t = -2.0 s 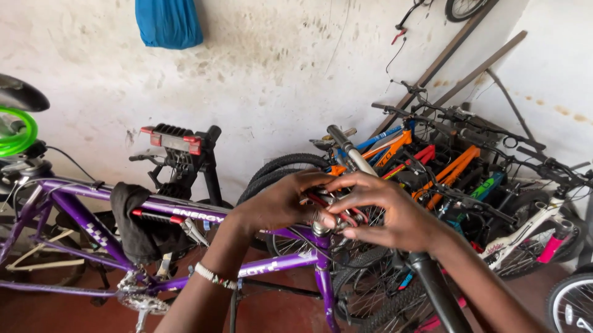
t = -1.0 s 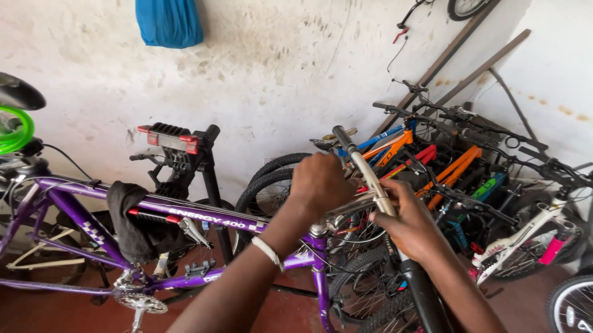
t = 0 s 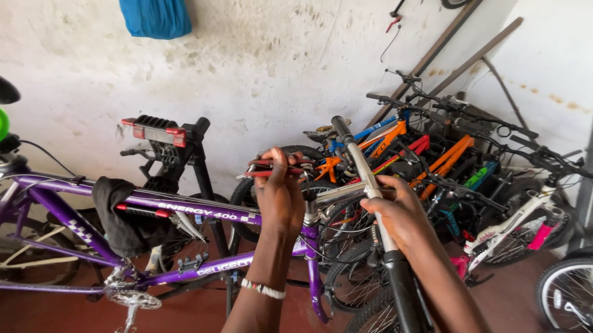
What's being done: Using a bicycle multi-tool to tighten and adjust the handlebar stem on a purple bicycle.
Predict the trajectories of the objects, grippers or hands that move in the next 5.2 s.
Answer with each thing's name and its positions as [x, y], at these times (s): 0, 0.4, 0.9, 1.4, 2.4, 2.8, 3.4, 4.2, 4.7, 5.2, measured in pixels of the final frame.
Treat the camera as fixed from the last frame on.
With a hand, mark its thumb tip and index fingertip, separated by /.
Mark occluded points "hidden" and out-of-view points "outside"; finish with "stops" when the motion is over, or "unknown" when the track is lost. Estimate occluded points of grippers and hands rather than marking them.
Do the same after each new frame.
red folding bicycle multi-tool: [276, 168] [314, 195] [346, 178] [350, 188] [268, 198] [346, 207] [318, 130] [330, 151] [318, 158] [312, 159]
left hand: [274, 150]/[278, 155] [328, 187]/[322, 171] [346, 197]/[339, 194] [342, 197]/[333, 191] [289, 176]/[290, 172] [344, 201]/[342, 193] [331, 133]/[332, 150] [335, 161]/[327, 158] [321, 174]/[323, 165] [314, 179]/[310, 161]
right hand: [363, 208]/[378, 181] [364, 204]/[377, 181] [359, 198]/[373, 181] [360, 201]/[372, 181] [361, 198]/[375, 180] [359, 200]/[371, 180] [360, 185]/[374, 174] [310, 159]/[331, 142] [319, 159]/[313, 144] [292, 122]/[310, 135]

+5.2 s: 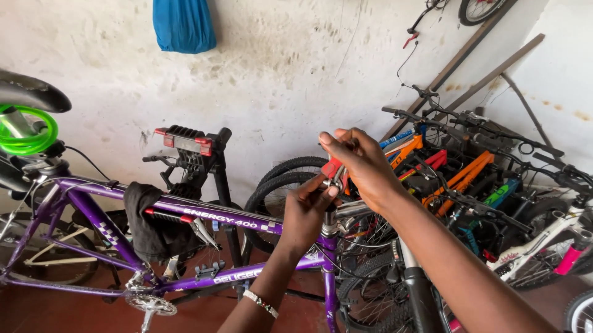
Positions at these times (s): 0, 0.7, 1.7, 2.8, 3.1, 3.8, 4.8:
red folding bicycle multi-tool: [335, 171] [316, 170] [310, 179] [339, 169] [337, 164] [337, 158] [319, 167]
left hand: [335, 191]/[332, 173] [337, 188]/[333, 179] [328, 198]/[312, 186] [336, 191]/[339, 178] [342, 181]/[331, 183] [340, 189]/[341, 179] [331, 181]/[314, 184]
right hand: [319, 136]/[334, 149] [295, 126]/[296, 139] [278, 141]/[281, 160] [349, 100]/[336, 144] [330, 107]/[328, 133] [332, 101]/[330, 126] [308, 116]/[302, 143]

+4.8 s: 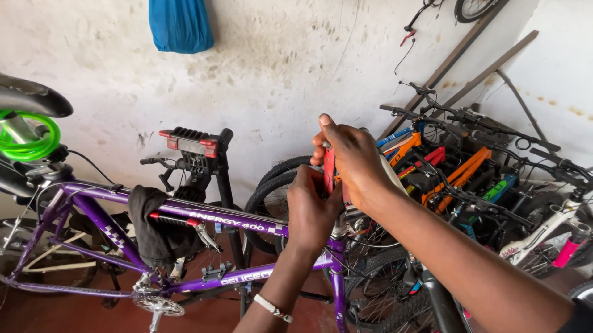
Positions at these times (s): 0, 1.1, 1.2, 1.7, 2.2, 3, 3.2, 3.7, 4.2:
red folding bicycle multi-tool: [330, 169] [357, 184] [356, 187] [353, 168] [333, 178] [339, 178] [341, 186] [351, 172] [349, 170]
left hand: [342, 183]/[325, 187] [370, 195]/[352, 185] [377, 203]/[349, 174] [370, 196]/[353, 182] [352, 201]/[324, 163] [348, 188]/[332, 191] [364, 207]/[333, 184] [361, 199]/[341, 189] [362, 190]/[343, 176]
right hand: [319, 118]/[313, 145] [341, 130]/[340, 149] [348, 120]/[342, 145] [331, 118]/[325, 153] [321, 119]/[314, 143] [317, 120]/[317, 147] [321, 122]/[307, 148] [327, 126]/[317, 146] [324, 143]/[325, 137]

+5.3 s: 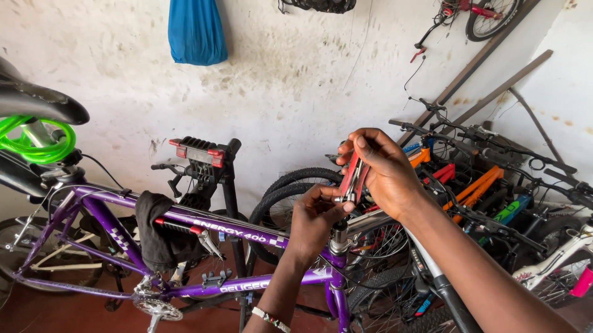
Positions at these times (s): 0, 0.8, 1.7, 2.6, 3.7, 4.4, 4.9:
red folding bicycle multi-tool: [354, 177] [358, 179] [358, 178] [345, 179] [343, 191] [358, 180] [354, 182]
left hand: [354, 206]/[345, 195] [355, 207]/[345, 198] [361, 200]/[358, 187] [343, 204]/[346, 194] [352, 221]/[345, 207] [354, 204]/[343, 183] [359, 195]/[349, 193]
right hand: [357, 142]/[351, 138] [351, 159]/[346, 153] [347, 162]/[342, 154] [321, 130]/[321, 157] [315, 150]/[308, 178] [351, 131]/[333, 179] [342, 125]/[334, 155]

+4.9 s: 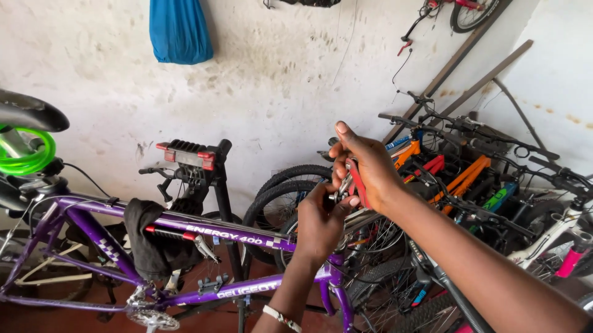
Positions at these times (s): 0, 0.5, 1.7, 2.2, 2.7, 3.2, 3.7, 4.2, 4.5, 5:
red folding bicycle multi-tool: [352, 183] [345, 180] [337, 211] [346, 214] [353, 201] [356, 190] [344, 189] [338, 191] [355, 189] [366, 210]
left hand: [357, 197]/[347, 195] [342, 194]/[327, 198] [348, 218]/[330, 211] [355, 232]/[348, 218] [383, 214]/[372, 200] [366, 203]/[337, 203] [342, 202]/[330, 181] [353, 202]/[328, 199] [356, 216]/[336, 197] [364, 230]/[361, 217]
right hand: [338, 126]/[331, 156] [348, 118]/[326, 148] [308, 156]/[305, 167] [314, 178]/[295, 181] [318, 211]/[310, 192] [349, 171]/[347, 157] [340, 130]/[323, 151] [324, 172]/[330, 156] [343, 195]/[354, 199] [379, 208]/[370, 200]

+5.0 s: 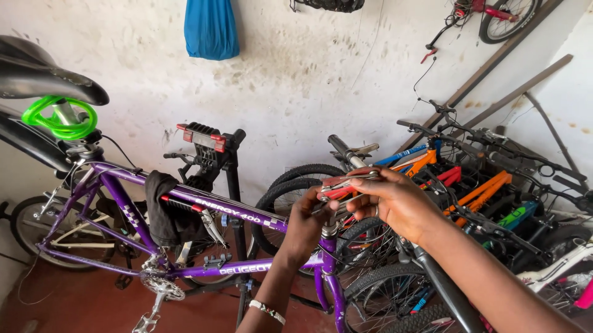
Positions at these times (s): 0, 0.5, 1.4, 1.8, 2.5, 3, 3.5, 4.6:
red folding bicycle multi-tool: [345, 187] [329, 178] [362, 191] [332, 174] [322, 187] [347, 164] [251, 208] [352, 153]
silver handlebar with stem and black grips: [385, 198] [385, 198] [375, 184] [369, 194] [375, 184] [382, 192] [376, 183] [381, 195]
left hand: [341, 204]/[340, 194] [344, 211]/[339, 197] [342, 207]/[337, 194] [339, 206]/[336, 198] [331, 210]/[338, 207] [340, 206]/[339, 192] [338, 204]/[337, 190] [332, 200]/[332, 199]
right hand: [354, 185]/[350, 179] [328, 163]/[325, 164] [363, 201]/[352, 188] [331, 152]/[324, 153] [324, 220]/[327, 217] [348, 167]/[360, 172] [253, 206]/[253, 212] [334, 143]/[331, 132]

